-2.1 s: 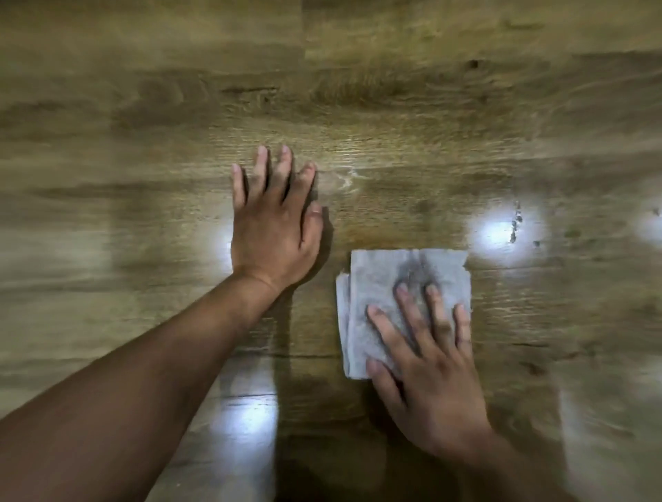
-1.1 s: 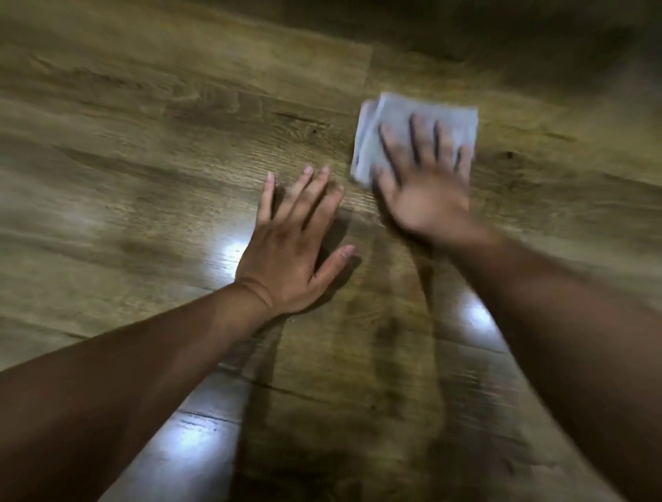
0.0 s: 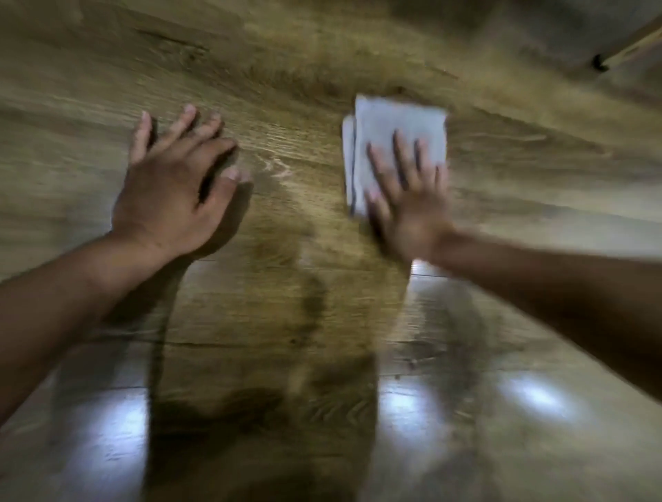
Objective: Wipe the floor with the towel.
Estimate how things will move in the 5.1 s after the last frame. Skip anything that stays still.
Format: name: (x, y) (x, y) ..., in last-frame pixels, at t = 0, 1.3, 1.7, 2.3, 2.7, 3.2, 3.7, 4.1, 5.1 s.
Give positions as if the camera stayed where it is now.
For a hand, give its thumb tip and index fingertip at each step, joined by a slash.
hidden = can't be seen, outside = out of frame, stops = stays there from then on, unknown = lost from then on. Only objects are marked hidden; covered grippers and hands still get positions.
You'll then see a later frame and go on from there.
light gray towel: (395, 155) (499, 181) (508, 59) (558, 156) (585, 160) (595, 226) (320, 25) (597, 102) (483, 59)
left hand: (236, 168)/(230, 138) (379, 187)/(368, 143) (378, 187)/(368, 140) (375, 189)/(363, 139) (378, 191)/(367, 142) (377, 191)/(366, 143) (376, 189)/(363, 152) (380, 189)/(367, 149) (380, 186)/(369, 144)
right hand: (373, 221)/(378, 176) (467, 193)/(482, 153) (484, 70)/(487, 51) (539, 156)/(557, 128) (553, 179)/(562, 156) (576, 218)/(590, 194) (303, 62)/(288, 24) (585, 105)/(572, 121) (454, 78)/(460, 65)

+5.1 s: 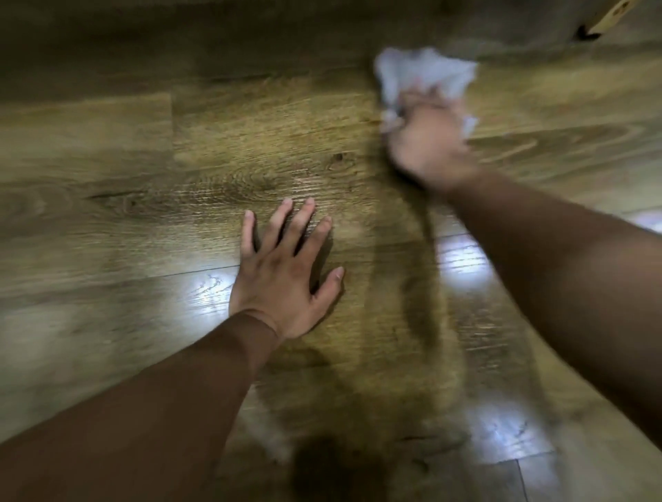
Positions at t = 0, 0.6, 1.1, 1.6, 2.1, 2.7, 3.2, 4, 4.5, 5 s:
light gray towel: (425, 91) (609, 110) (356, 166) (365, 171) (550, 166) (257, 291) (325, 233) (353, 297) (609, 304) (189, 424)
left hand: (337, 265)/(321, 220) (337, 264)/(320, 215) (338, 266)/(321, 218) (314, 254)/(278, 200) (211, 285)/(184, 234) (202, 287)/(165, 234) (203, 273)/(182, 237) (208, 283)/(183, 240) (204, 278)/(181, 239) (230, 315)/(266, 204)
right hand: (398, 121)/(405, 102) (580, 144)/(584, 131) (387, 208)/(372, 173) (346, 215)/(341, 186) (546, 208)/(546, 205) (305, 329)/(282, 297) (318, 284)/(311, 241) (342, 355)/(325, 301) (592, 356)/(583, 341) (220, 480)/(198, 441)

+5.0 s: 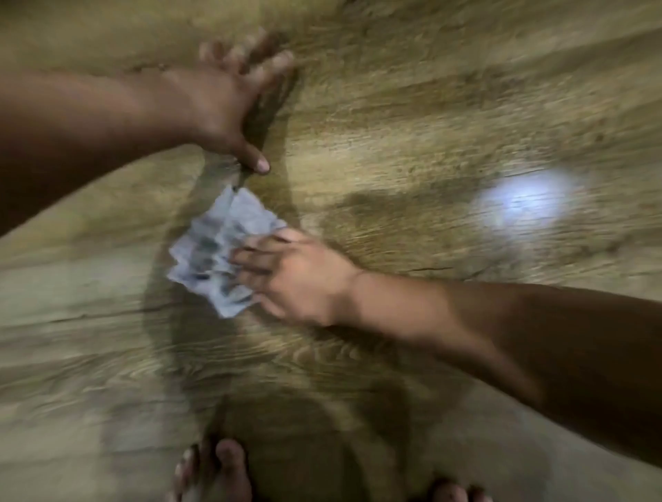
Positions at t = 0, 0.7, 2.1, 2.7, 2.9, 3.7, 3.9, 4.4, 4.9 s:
light gray towel: (228, 252) (369, 205) outside outside outside outside outside outside outside
left hand: (256, 170)/(280, 53) (269, 204)/(365, 116) (440, 189)/(525, 51) (438, 190)/(521, 57) (439, 191)/(523, 50) (437, 186)/(458, 116) (428, 190)/(504, 69) (435, 192)/(533, 37) (438, 200)/(525, 47)
right hand: (256, 294)/(237, 270) (379, 267)/(377, 249) outside outside outside (365, 16)/(346, 2) outside outside outside

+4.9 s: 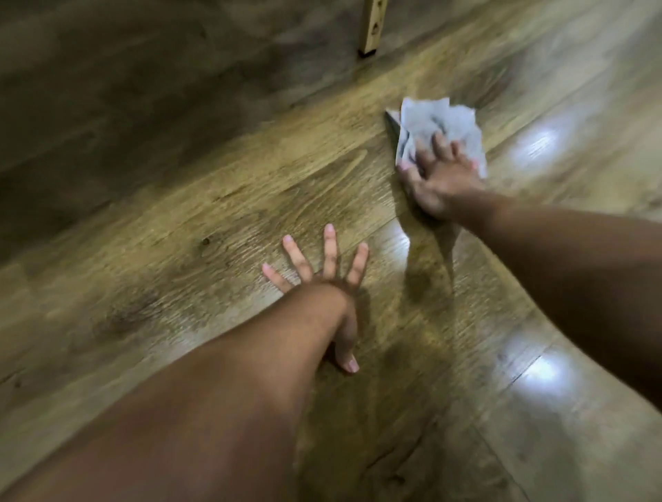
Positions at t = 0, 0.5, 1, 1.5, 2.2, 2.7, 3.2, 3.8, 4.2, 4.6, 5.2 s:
light gray towel: (439, 140) (474, 359) (527, 333) (504, 343) (478, 98) (642, 194) (621, 142) (375, 89) (272, 184) (383, 148) (175, 412)
left hand: (355, 376)/(358, 240) (368, 350)/(367, 242) (364, 369)/(358, 245) (367, 383)/(361, 241) (356, 378)/(359, 245) (367, 358)/(364, 244) (368, 360)/(364, 246) (365, 352)/(362, 241) (366, 353)/(359, 244) (366, 341)/(347, 257) (2, 460)/(14, 390)
right hand: (409, 166)/(421, 143) (429, 385)/(448, 344) (540, 368)/(545, 332) (478, 379)/(483, 340) (476, 90)/(454, 90) (625, 227)/(623, 203) (609, 140)/(599, 141) (341, 120)/(339, 107) (303, 201)/(295, 183) (333, 171)/(342, 162) outside/(168, 458)

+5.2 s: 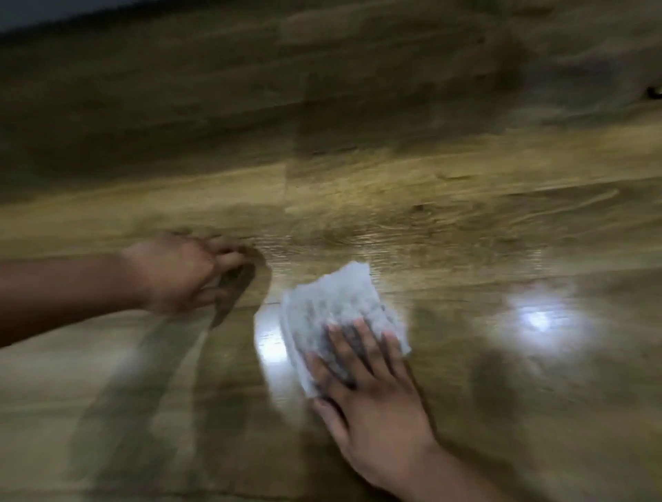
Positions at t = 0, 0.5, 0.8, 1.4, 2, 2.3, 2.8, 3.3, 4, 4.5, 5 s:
light gray towel: (341, 326) (324, 171) (350, 359) (379, 353) outside outside outside outside outside outside outside
left hand: (239, 285)/(253, 247) (279, 268)/(273, 231) (276, 269)/(270, 232) (273, 268)/(268, 229) (388, 482)/(401, 427) outside/(433, 463) outside/(423, 468) outside/(426, 468) outside/(439, 497) outside outside
right hand: (326, 402)/(320, 357) (303, 193)/(305, 170) (323, 430)/(332, 379) (335, 378)/(353, 346) outside outside outside outside outside outside outside

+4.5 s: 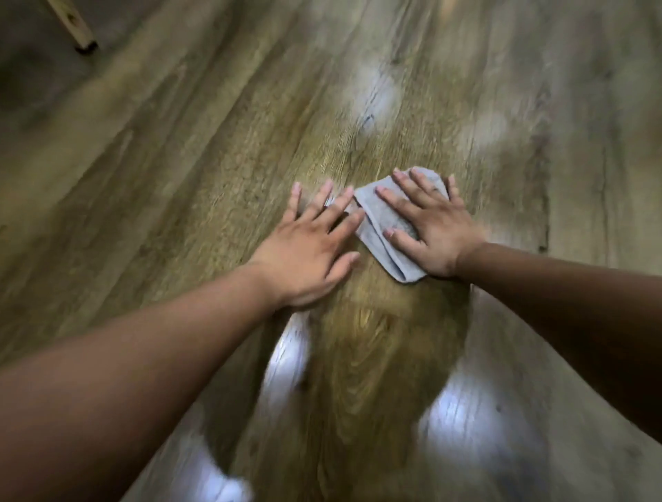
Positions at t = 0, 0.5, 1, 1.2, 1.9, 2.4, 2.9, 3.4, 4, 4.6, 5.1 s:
light gray towel: (403, 221) (413, 90) (415, 73) (408, 85) (431, 110) (437, 93) (433, 86) outside (502, 209) (500, 162) (499, 160)
left hand: (356, 254)/(358, 205) (361, 140)/(352, 107) (357, 150)/(349, 118) (357, 148)/(350, 117) (356, 149)/(349, 114) (354, 150)/(348, 115) (356, 149)/(352, 113) (376, 129)/(362, 98) (439, 159)/(433, 124) (438, 159)/(432, 127) (434, 167)/(431, 133)
right hand: (388, 229)/(382, 187) (400, 85)/(403, 61) (399, 69)/(406, 51) (399, 71)/(411, 71) (407, 131)/(428, 115) (413, 81)/(447, 72) (419, 79)/(446, 69) (443, 480)/outside (472, 200)/(506, 182) (485, 157)/(517, 142) (476, 145)/(513, 131)

